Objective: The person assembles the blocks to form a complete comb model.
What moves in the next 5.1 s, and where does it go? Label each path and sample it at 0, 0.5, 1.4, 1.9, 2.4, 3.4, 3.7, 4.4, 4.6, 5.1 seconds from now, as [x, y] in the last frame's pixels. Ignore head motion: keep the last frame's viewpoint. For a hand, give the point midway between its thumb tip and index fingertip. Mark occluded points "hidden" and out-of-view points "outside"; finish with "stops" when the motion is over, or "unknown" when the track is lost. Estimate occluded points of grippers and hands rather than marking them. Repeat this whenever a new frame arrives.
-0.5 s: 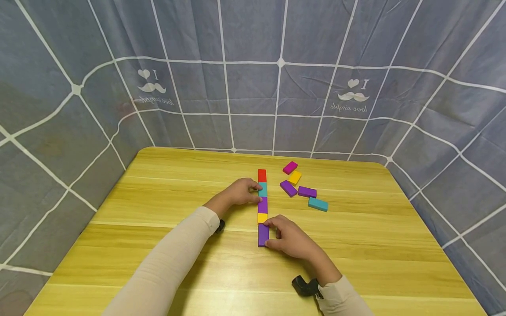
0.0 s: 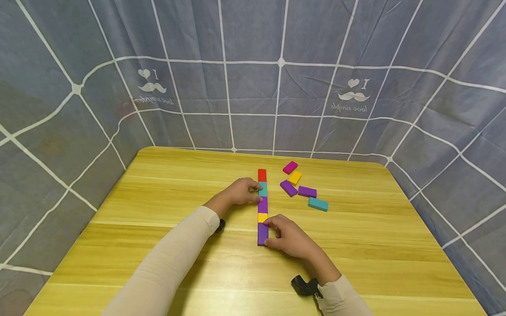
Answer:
right hand: [261, 234] [261, 234] [288, 192] [289, 182] [286, 186] [283, 187] [282, 187] [279, 187] stops

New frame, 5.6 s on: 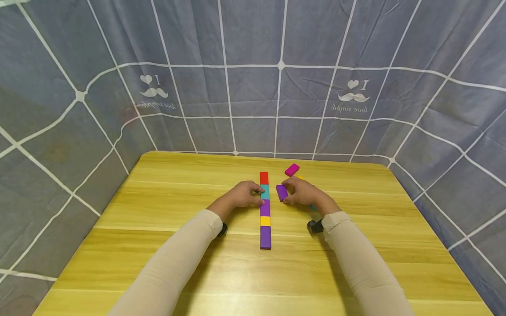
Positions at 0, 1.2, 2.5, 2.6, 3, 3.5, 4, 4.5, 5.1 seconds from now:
purple rectangular block: [282, 193] [284, 193] [287, 209] [286, 213] [283, 231] [275, 248] [271, 262] stops
left hand: [261, 198] [262, 197] [264, 209] [264, 209] [266, 216] stops
right hand: [281, 193] [283, 193] [284, 211] [284, 215] [281, 234] [273, 250] [268, 264] stops

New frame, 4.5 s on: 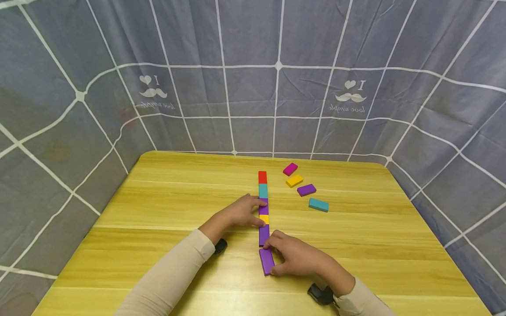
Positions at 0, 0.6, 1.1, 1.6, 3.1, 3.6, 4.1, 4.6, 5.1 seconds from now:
right hand: [264, 262] [264, 261] [261, 260] [260, 259] [282, 179] [287, 171] stops

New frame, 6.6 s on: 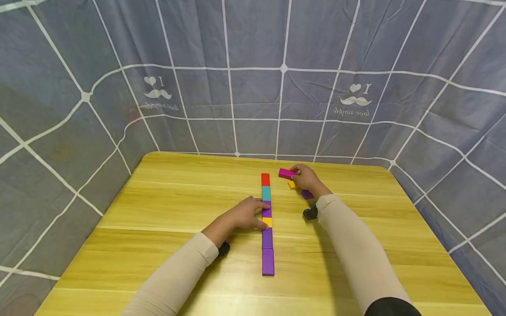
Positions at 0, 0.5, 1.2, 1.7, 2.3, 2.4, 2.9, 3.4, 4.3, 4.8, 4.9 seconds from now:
magenta rectangular block: [287, 174] [283, 175] [284, 176] [284, 177] [284, 178] [285, 177] [283, 175] [283, 174] [279, 176] stops
left hand: [267, 218] [267, 218] [266, 217] [269, 224] [269, 228] [269, 221] [263, 196] stops
right hand: [289, 173] [285, 174] [286, 175] [286, 177] [287, 178] [286, 178] [285, 175] [285, 174] [281, 176] stops

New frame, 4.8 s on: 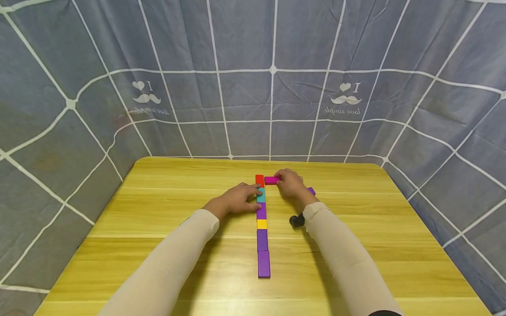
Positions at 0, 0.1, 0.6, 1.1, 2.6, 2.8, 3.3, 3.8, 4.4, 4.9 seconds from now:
right hand: [274, 180] [273, 180] [274, 178] [288, 179] [290, 184] stops

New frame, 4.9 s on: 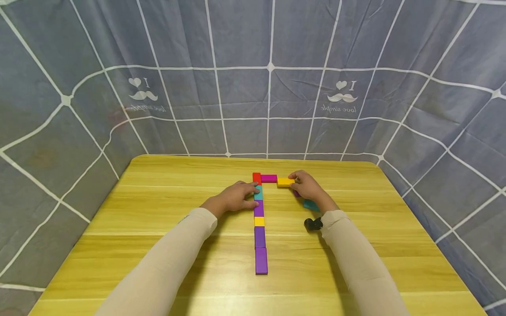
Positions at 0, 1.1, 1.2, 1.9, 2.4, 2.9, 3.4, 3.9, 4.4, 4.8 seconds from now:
yellow rectangular block: [285, 183] [271, 188] stops
right hand: [287, 182] [273, 188] [272, 189] [272, 188] [272, 188] [273, 187] [291, 180] [303, 185] [304, 189] [304, 191]

